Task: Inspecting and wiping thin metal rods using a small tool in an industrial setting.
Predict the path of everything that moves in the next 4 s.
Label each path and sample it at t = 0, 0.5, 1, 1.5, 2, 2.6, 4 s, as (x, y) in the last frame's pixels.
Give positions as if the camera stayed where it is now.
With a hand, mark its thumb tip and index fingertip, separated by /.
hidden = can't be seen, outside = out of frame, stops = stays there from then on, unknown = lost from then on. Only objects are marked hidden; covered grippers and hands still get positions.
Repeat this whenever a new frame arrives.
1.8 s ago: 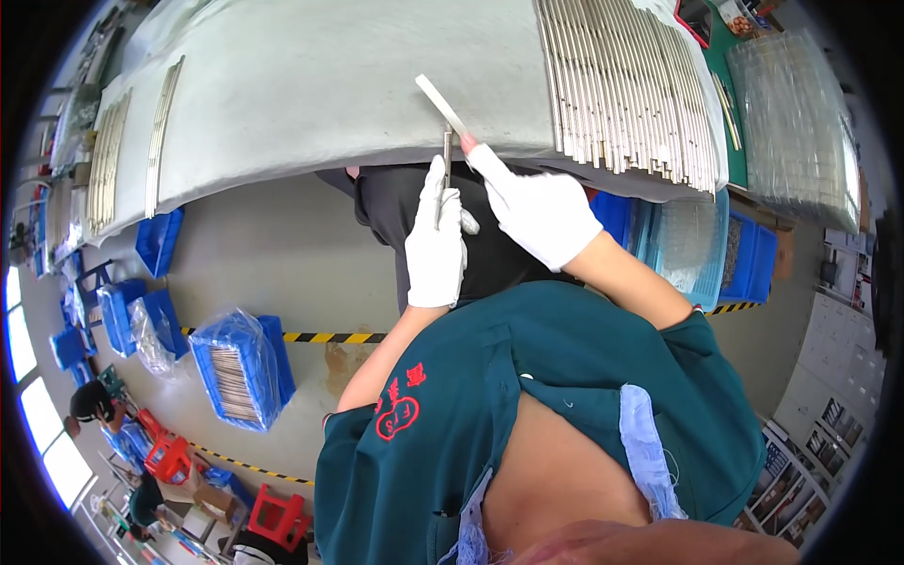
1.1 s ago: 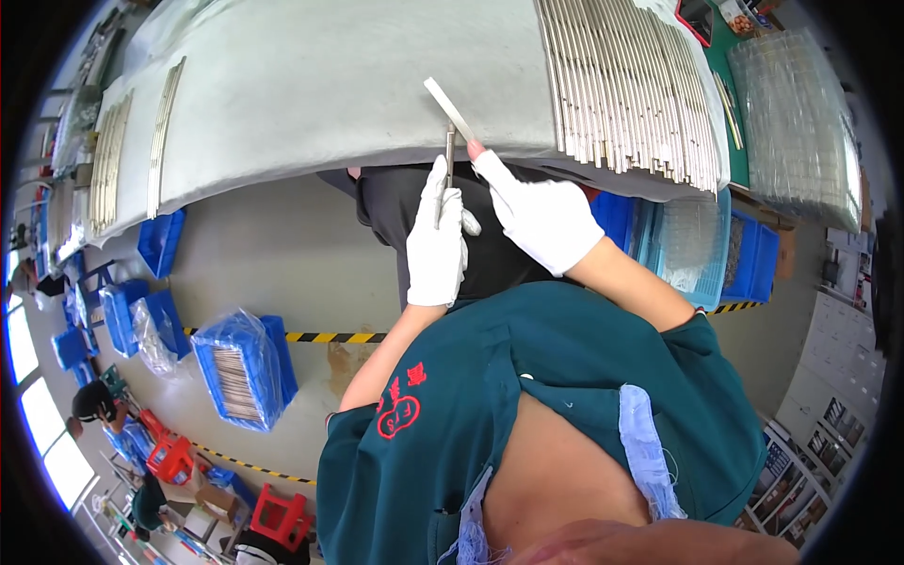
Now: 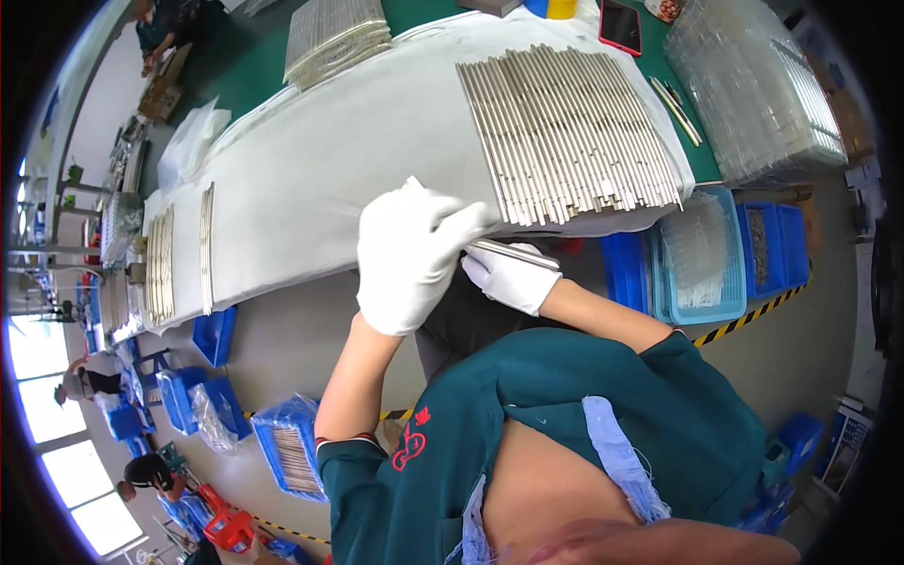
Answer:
flat file with pink handle: (432, 220) (440, 233) (439, 227) (458, 214) (471, 201) (472, 190) (468, 178)
thin metal rod: (438, 234) (603, 140) hidden hidden hidden hidden hidden
thin metal rod: hidden hidden hidden hidden (228, 240) (263, 207) (333, 191)
left hand: (452, 233)/(475, 210) (609, 144)/(627, 143) (590, 142)/(612, 128) (236, 230)/(217, 228) (233, 232)/(231, 231) (256, 191)/(258, 192) (338, 158)/(356, 163)
right hand: (466, 265)/(454, 244) (457, 267)/(463, 266) (468, 269)/(468, 262) (480, 248)/(462, 215) (489, 236)/(480, 207) (491, 223)/(481, 192) (486, 207)/(475, 174)

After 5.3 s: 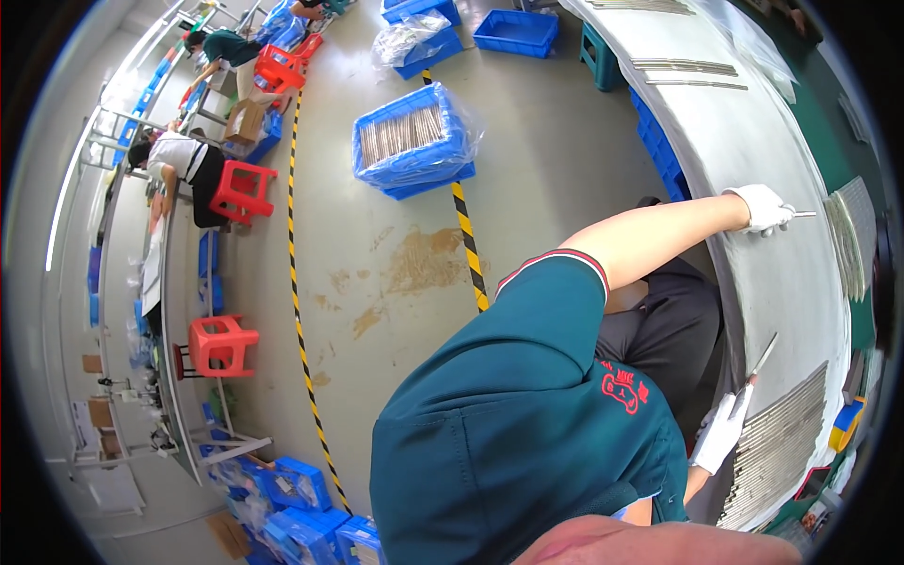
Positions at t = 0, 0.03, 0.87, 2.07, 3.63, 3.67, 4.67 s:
flat file with pink handle: (753, 374) (752, 375) (736, 375) (745, 384) (738, 384) (735, 384) (721, 379)
thin metal rod: (746, 220) (746, 220) (668, 310) (679, 329) (692, 294) stops
left hand: (784, 220)/(780, 232) (784, 219)/(780, 232) (704, 314)/(696, 330) (715, 332)/(714, 348) (724, 322)/(723, 317) (724, 324)/(722, 318) (717, 328)/(715, 322)
right hand: (733, 395)/(751, 378) (733, 396)/(751, 378) (704, 401)/(699, 403) (718, 405)/(743, 389) (701, 412)/(706, 410) (699, 413)/(703, 410) (696, 413)/(724, 382)

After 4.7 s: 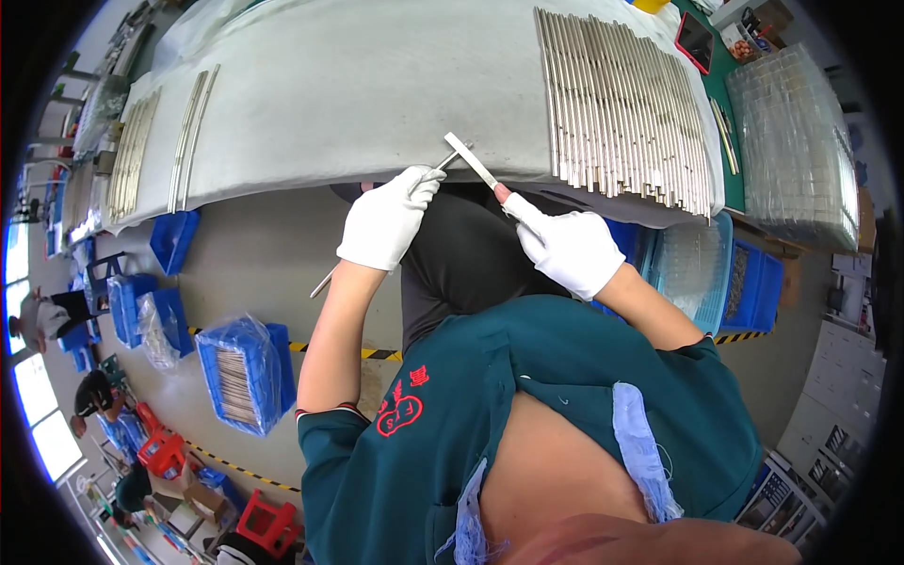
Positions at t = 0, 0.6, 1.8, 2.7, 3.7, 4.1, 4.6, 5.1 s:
flat file with pink handle: (497, 188) (481, 159) (491, 154) (493, 189) (498, 167) (518, 130) (537, 125) (503, 162)
thin metal rod: (388, 215) (384, 216) (390, 212) (398, 207) (409, 212) (438, 191) (446, 185) (463, 238)
left hand: (433, 183)/(432, 177) (433, 187)/(433, 175) (438, 183)/(433, 176) (437, 180)/(444, 180) (442, 205)/(460, 181) (465, 173)/(482, 155) (484, 162)/(489, 158) (474, 193)/(488, 185)
right hand: (529, 228)/(501, 185) (514, 204)/(488, 163) (509, 214)/(484, 177) (524, 224)/(494, 184) (522, 210)/(499, 171) (536, 178)/(520, 141) (545, 168)/(540, 127) (520, 212)/(507, 162)

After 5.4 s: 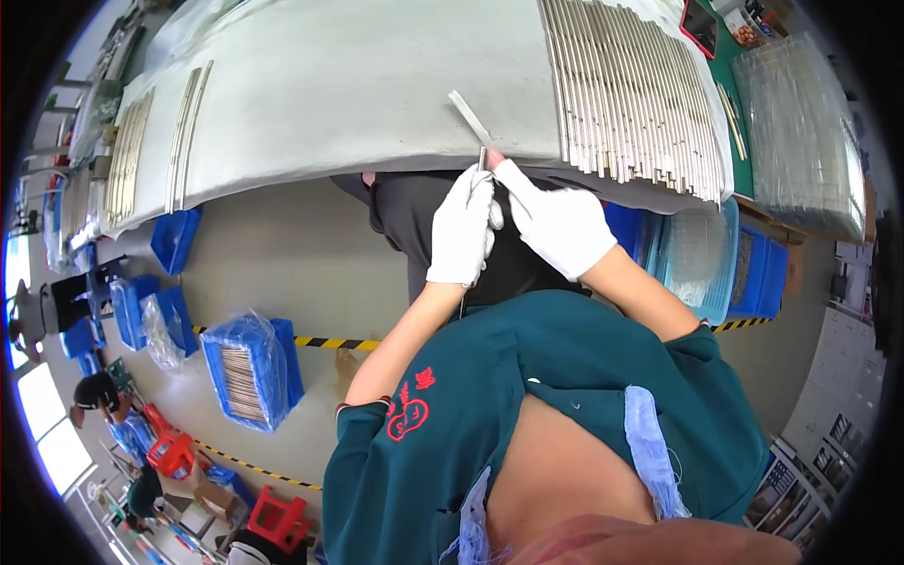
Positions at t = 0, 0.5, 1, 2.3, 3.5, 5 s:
flat file with pink handle: (492, 150) (500, 158) (504, 163) (505, 175) (497, 139) (532, 131)
thin metal rod: (473, 230) (472, 230) (472, 230) (431, 215) (532, 138) hidden
left hand: (485, 181)/(494, 172) (483, 183)/(491, 174) (483, 181)/(489, 169) (465, 172)/(474, 169) (571, 178)/(610, 169) (239, 91)/(211, 94)
right hand: (518, 200)/(498, 153) (526, 209)/(502, 159) (531, 215)/(504, 168) (537, 220)/(509, 176) (501, 183)/(495, 180) (539, 172)/(532, 140)

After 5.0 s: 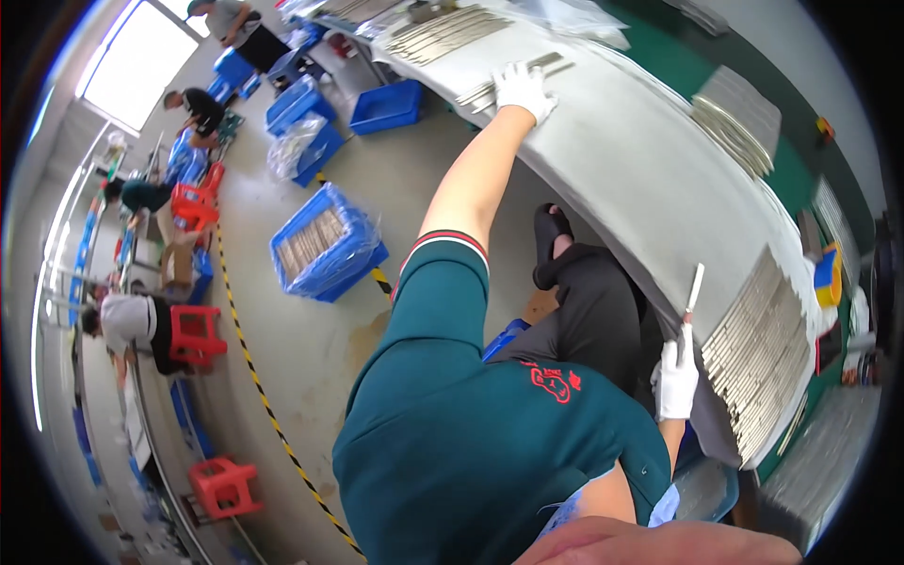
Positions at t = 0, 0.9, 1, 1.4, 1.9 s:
flat file with pink handle: (688, 314) (686, 292) (684, 290) (694, 297) (692, 305)
thin metal rod: (523, 86) (551, 117) (558, 140) (587, 173) (590, 178)
left hand: (555, 95)/(535, 74) (589, 96)/(583, 90) (595, 105)/(593, 96) (635, 145)/(644, 156) (639, 148)/(646, 164)
right hand: (671, 341)/(682, 319) (668, 322)/(685, 295) (668, 319)/(684, 293) (676, 326)/(691, 302) (676, 331)/(694, 304)

